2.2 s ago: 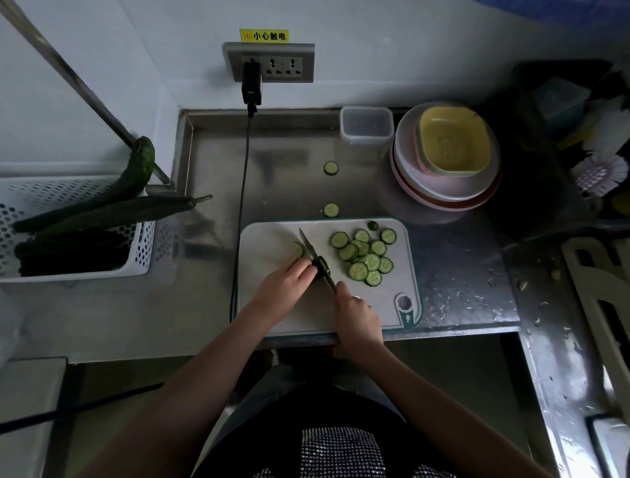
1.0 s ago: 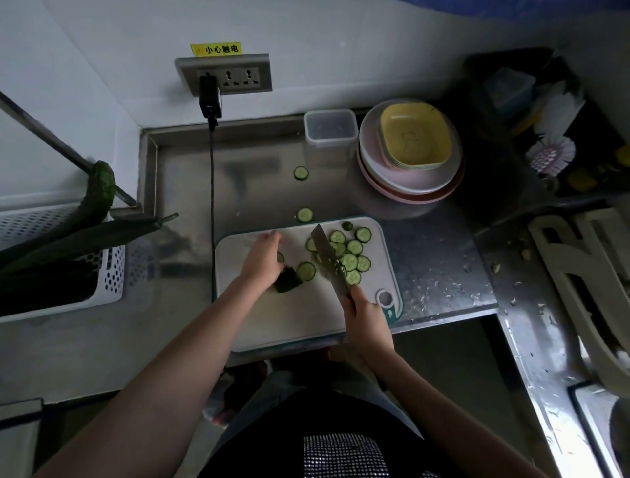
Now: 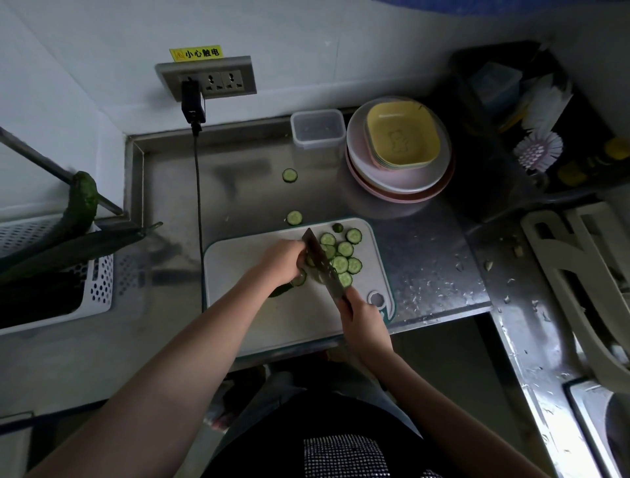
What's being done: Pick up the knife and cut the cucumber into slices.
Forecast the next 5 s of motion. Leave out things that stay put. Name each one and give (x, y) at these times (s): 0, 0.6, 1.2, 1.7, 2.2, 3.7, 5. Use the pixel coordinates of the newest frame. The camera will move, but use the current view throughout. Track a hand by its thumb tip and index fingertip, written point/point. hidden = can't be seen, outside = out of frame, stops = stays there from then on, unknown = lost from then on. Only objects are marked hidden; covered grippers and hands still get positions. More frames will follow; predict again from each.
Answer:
kitchen knife with black handle: (327, 271) (332, 270) (328, 268) (313, 269) (284, 274) (274, 279) (278, 279)
short cucumber piece: (282, 290) (282, 290) (282, 290) (282, 290) (261, 288) stops
left hand: (297, 267)/(299, 260) (303, 284)/(300, 270) (272, 259)/(271, 246) (271, 259)/(274, 255) (267, 296)/(261, 281) (261, 293)/(265, 283) (260, 306)/(263, 288)
right hand: (340, 298)/(344, 304) (345, 297)/(348, 302) (340, 292)/(343, 298) (326, 296)/(328, 298) (294, 293)/(296, 299) (298, 305)/(291, 294) (292, 298)/(299, 298)

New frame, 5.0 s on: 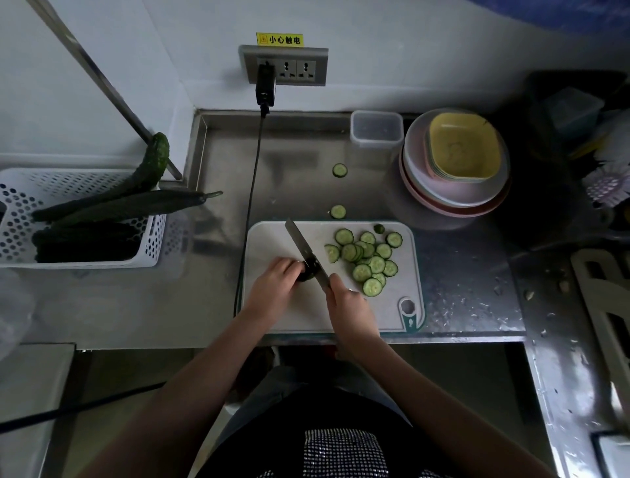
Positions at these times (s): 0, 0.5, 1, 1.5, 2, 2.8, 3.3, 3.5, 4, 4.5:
kitchen knife with black handle: (316, 266) (315, 266) (311, 266) (330, 260) (312, 267) (310, 271) (326, 267) (316, 270) stops
right hand: (327, 287)/(333, 289) (326, 286)/(332, 289) (326, 290)/(326, 286) (343, 278)/(342, 272) (324, 287)/(330, 287) (334, 295)/(330, 289) (337, 290)/(341, 291) (328, 293)/(334, 297) stops

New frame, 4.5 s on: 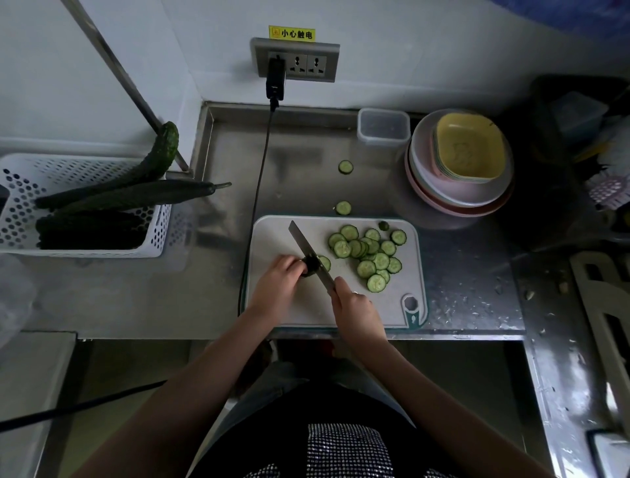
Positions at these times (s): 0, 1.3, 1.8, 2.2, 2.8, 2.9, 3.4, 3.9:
kitchen knife with black handle: (319, 268) (328, 258) (316, 266) (315, 269) (340, 267) (331, 264) (317, 267) (316, 273)
left hand: (292, 285)/(301, 271) (292, 286)/(301, 273) (293, 287)/(301, 274) (296, 278)/(301, 275) (299, 277)/(301, 275) (300, 277)/(302, 275) (295, 282)/(298, 272) (297, 270)/(296, 275)
right hand: (331, 290)/(337, 293) (338, 281)/(342, 283) (328, 287)/(334, 290) (327, 290)/(333, 292) (352, 291)/(356, 294) (344, 290)/(348, 294) (329, 290)/(335, 293) (336, 301)/(336, 301)

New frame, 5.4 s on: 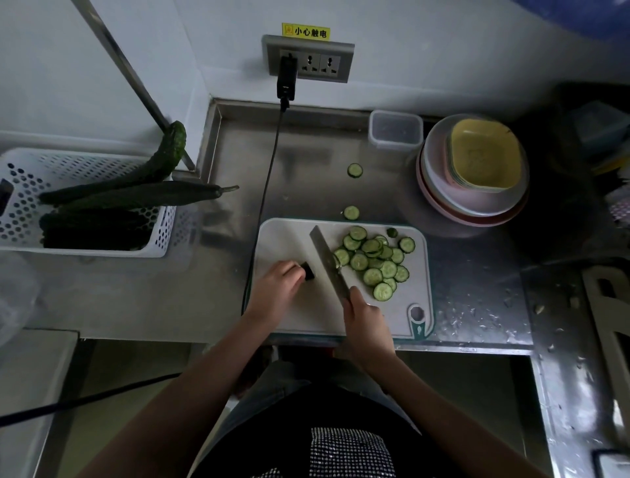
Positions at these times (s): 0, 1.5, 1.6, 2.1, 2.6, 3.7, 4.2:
kitchen knife with black handle: (335, 273) (316, 276) (328, 275) (340, 272) (327, 271) (324, 274) (330, 273)
left hand: (303, 275)/(301, 279) (300, 272)/(300, 276) (302, 272)/(302, 276) (301, 279)/(301, 272) (292, 308)/(303, 283) stops
right hand: (344, 301)/(348, 304) (329, 302)/(334, 305) (338, 299)/(342, 302) (348, 300)/(352, 308) (337, 296)/(340, 299) (337, 298)/(342, 300) (342, 297)/(348, 300)

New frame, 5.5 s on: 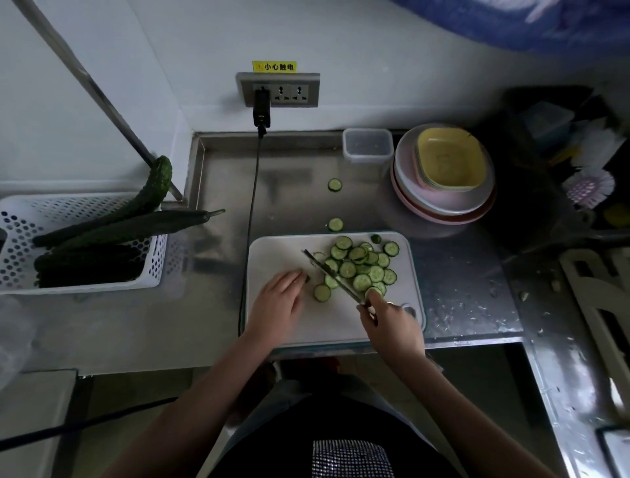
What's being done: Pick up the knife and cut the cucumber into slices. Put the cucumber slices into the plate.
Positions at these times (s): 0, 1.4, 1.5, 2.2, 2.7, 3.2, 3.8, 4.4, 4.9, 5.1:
kitchen knife with black handle: (345, 285) (422, 271) (421, 270) (406, 262) (388, 265) (409, 259) (421, 277) stops
pile of cucumber slices: (357, 267) (357, 267) (357, 267) (353, 272) (354, 278) (349, 279) (349, 279) (349, 279) (349, 279) hidden
round cucumber slice: (336, 225) (336, 225) (336, 225) (336, 225) (336, 225) (336, 225) (320, 215) (353, 230) (582, 360) outside
round cucumber slice: (335, 184) (335, 184) (335, 184) (335, 184) (335, 184) (335, 184) (330, 186) (355, 230) (580, 363) outside
left hand: (301, 293)/(304, 276) (317, 270)/(311, 255) (317, 262)/(316, 245) (328, 233)/(333, 222) (334, 249)/(337, 233) (334, 225)/(334, 208) (323, 215)/(322, 215) (350, 216)/(361, 220) (587, 359)/(604, 358) outside
right hand: (362, 303)/(370, 303) (429, 278)/(428, 271) (427, 268)/(423, 262) (414, 277)/(409, 266) (396, 282)/(395, 265) (414, 277)/(421, 261) (341, 190)/(330, 171) (357, 230)/(363, 226) (597, 356)/(598, 367) outside

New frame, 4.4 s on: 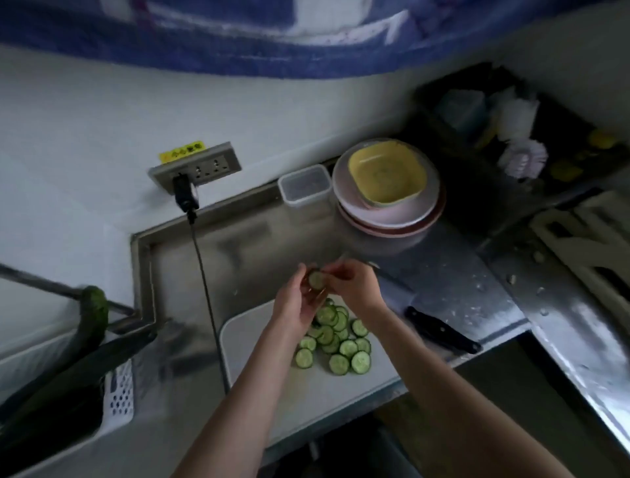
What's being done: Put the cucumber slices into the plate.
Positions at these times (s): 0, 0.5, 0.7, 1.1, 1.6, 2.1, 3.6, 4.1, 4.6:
round cucumber slice: (315, 281) (594, 347) outside outside outside outside outside outside outside
round cucumber slice: (318, 280) (597, 351) outside outside outside outside outside outside outside
left hand: (308, 267)/(320, 268) (596, 343)/(612, 338) outside outside outside outside outside outside outside
right hand: (320, 279)/(323, 275) (605, 336)/(611, 348) outside outside outside outside unknown

